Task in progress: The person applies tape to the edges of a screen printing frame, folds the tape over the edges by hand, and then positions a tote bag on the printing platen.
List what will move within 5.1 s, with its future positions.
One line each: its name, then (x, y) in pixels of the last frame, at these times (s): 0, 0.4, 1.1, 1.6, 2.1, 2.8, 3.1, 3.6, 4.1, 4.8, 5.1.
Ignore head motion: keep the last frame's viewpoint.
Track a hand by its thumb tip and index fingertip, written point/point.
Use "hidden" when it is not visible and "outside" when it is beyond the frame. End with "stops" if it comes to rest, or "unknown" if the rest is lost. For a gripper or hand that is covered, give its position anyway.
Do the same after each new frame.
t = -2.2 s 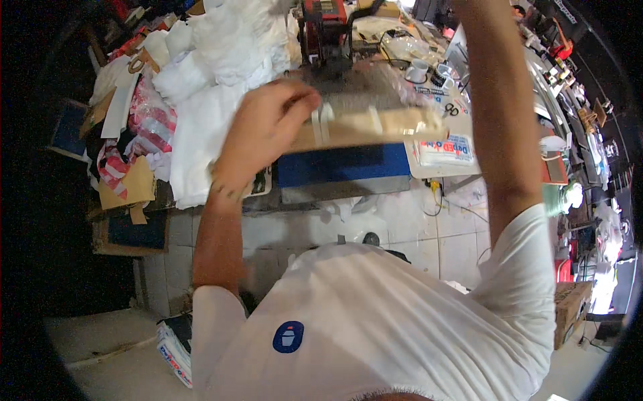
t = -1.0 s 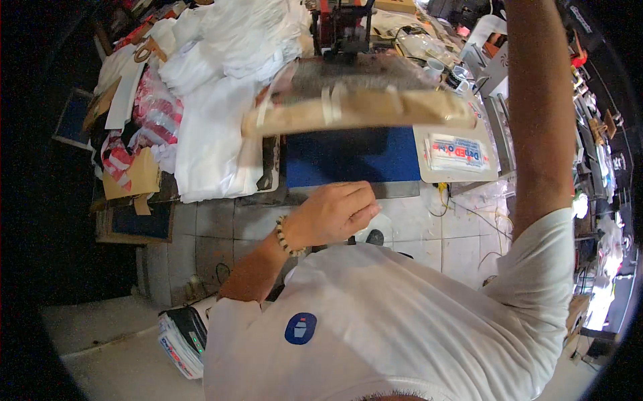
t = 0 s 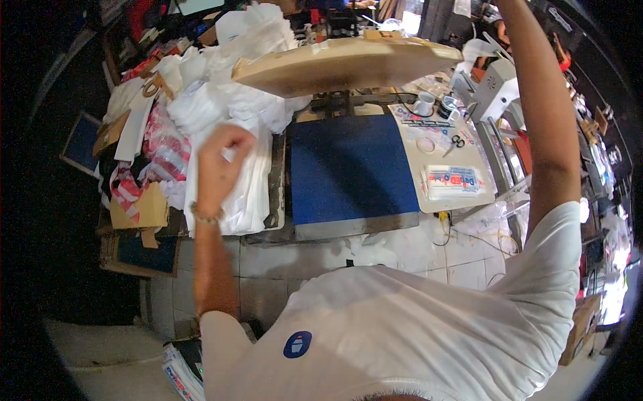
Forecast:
left hand: (249, 138)/(247, 136) (251, 43)/(256, 25) (320, 50)/(340, 23) (237, 12)/(238, 8) (228, 76)/(251, 69) (240, 82)/(253, 73) (257, 89)/(257, 76) (263, 99)/(256, 80) (241, 98)/(231, 89) (240, 104)/(222, 94) (237, 107)/(220, 96)
right hand: outside (444, 33)/(438, 19) (402, 52)/(384, 24) (475, 33)/(475, 20) (427, 78)/(428, 63) (431, 71)/(432, 66) (431, 71)/(434, 68) (443, 87)/(441, 87) (463, 122)/(458, 122) (440, 120)/(437, 117) (426, 99)/(424, 91)

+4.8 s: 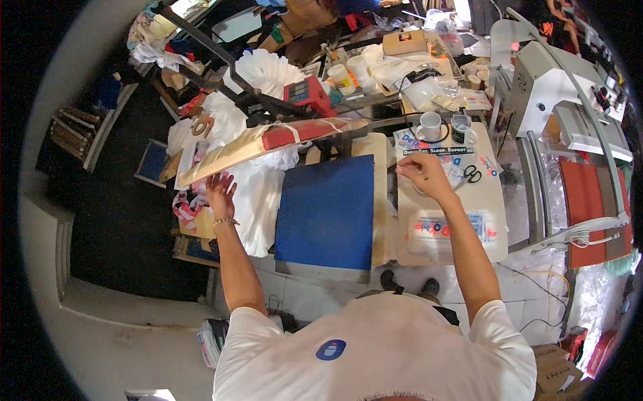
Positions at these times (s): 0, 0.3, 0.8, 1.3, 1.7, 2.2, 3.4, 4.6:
left hand: (222, 178)/(213, 169) (219, 182)/(209, 172) (222, 183)/(212, 173) (214, 178)/(207, 170) (210, 177)/(210, 166) (232, 158)/(223, 144) (191, 175)/(187, 166) (227, 158)/(219, 145)
right hand: (401, 168)/(402, 163) (369, 150)/(369, 139) (341, 135)/(339, 126) (306, 146)/(300, 119) (301, 134)/(288, 110) (328, 104)/(338, 80) (368, 120)/(365, 105) (327, 128)/(332, 118)

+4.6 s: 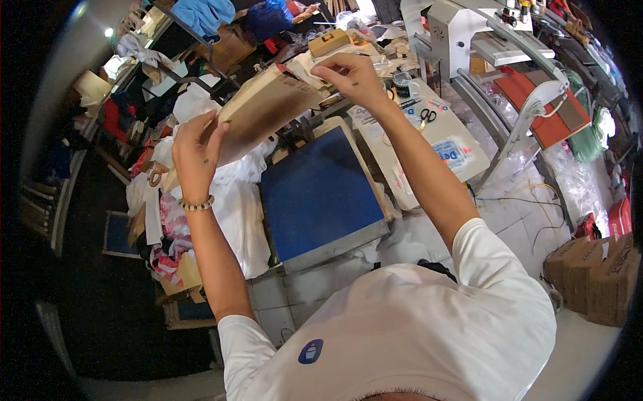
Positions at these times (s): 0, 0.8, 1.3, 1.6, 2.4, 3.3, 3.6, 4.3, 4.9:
black power plug with cord: (350, 61) (350, 61) (350, 61) (350, 61) (350, 61) (350, 61) (348, 63) (375, 70) (376, 81)
left hand: (222, 123)/(213, 112) (224, 120)/(215, 116) (268, 92)/(258, 73) (281, 83)/(267, 66) (424, 159)/(416, 161) (356, 87)/(354, 87) (345, 73)/(341, 69) (372, 77)/(374, 74) (372, 80)/(373, 79)
right hand: (316, 70)/(315, 66) (302, 69)/(299, 63) (324, 82)/(319, 77) (373, 120)/(370, 117) (497, 232)/(497, 239) (522, 273)/(525, 272) (533, 273)/(532, 276) (530, 248)/(530, 252) (526, 259)/(525, 263)

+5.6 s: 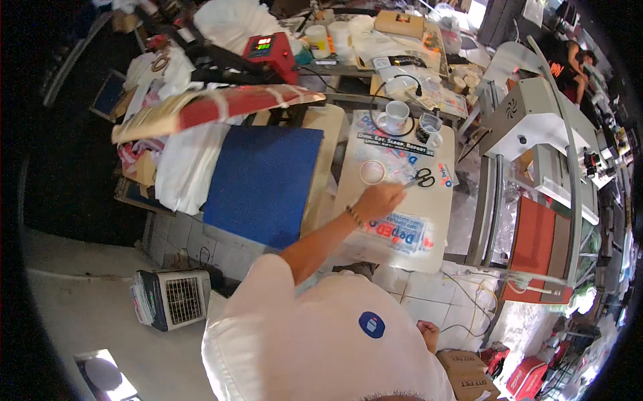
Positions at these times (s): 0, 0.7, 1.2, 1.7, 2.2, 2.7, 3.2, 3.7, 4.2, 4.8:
white tote bag: (191, 168) (191, 168) (191, 168) (191, 168) (179, 162) (123, 198) (141, 221) (230, 209) (244, 206) (254, 200)
left hand: (403, 193)/(395, 194) (339, 295)/(333, 291) (226, 215)/(224, 215) (189, 159)/(178, 153) (170, 154)/(167, 152) (133, 172)/(129, 161) (129, 214)/(125, 203) (219, 188)/(217, 182) (229, 179)/(227, 173) (238, 179)/(235, 174)
right hand: (421, 322)/(419, 322) (383, 292)/(382, 290) (311, 223)/(332, 214) (307, 224)/(327, 214) (305, 222)/(331, 217) (298, 222)/(316, 214) (212, 235)/(225, 219) (287, 239)/(267, 228) (253, 255)/(272, 235) (261, 258)/(266, 256)

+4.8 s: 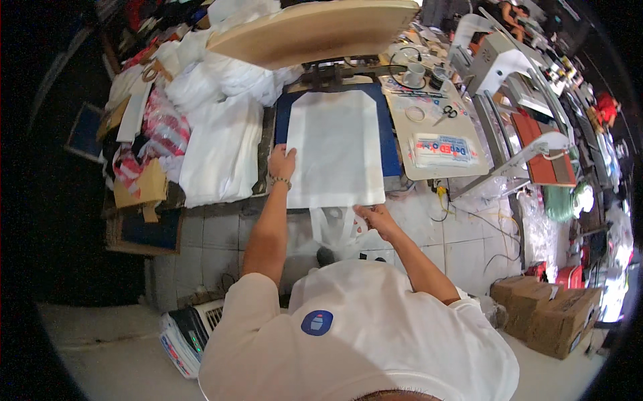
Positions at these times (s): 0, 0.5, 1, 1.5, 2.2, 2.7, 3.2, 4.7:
heat press upper platen with lever handle: (313, 33) (313, 33) (313, 33) (313, 33) hidden hidden (274, 107) (337, 164)
white tote bag: (335, 148) (336, 149) (334, 149) (232, 137) (227, 154) (217, 151) stops
left hand: (294, 147)/(287, 144) (290, 146)/(282, 143) (286, 150)/(280, 145) (190, 155)/(182, 150) (194, 159)/(186, 154) (221, 169)/(220, 164) (245, 146)/(247, 139) (264, 151)/(270, 149)
right hand: (356, 205)/(355, 206) (367, 196)/(364, 200) (371, 179)/(376, 172) (377, 179)/(378, 180) unknown

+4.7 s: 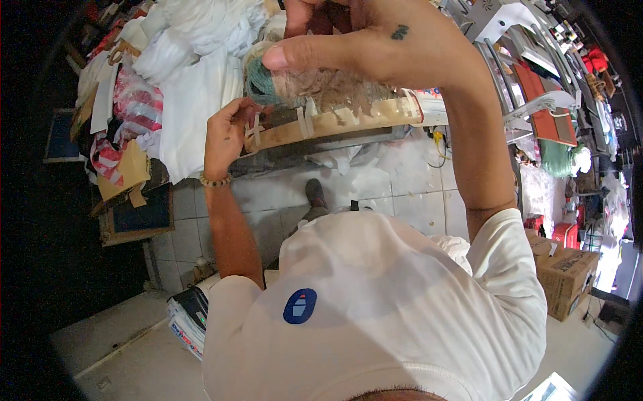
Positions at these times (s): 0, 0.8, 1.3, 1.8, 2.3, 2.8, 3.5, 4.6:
heat press upper platen with lever handle: (337, 112) (334, 104) (329, 92) stops
left hand: (248, 106)/(255, 102) (253, 111)/(261, 102) (258, 132)/(262, 127) (270, 137)/(271, 125) (270, 142)/(268, 135) (280, 142)/(274, 129) (273, 138)/(271, 133) (274, 149)/(269, 143)
right hand: (265, 53)/(310, 45) (267, 31)/(323, 33) (312, 177)/(333, 147) (323, 174)/(332, 147) (377, 154)/(379, 150) (366, 146)/(366, 127) (361, 139)/(363, 120) (362, 145)/(356, 131)

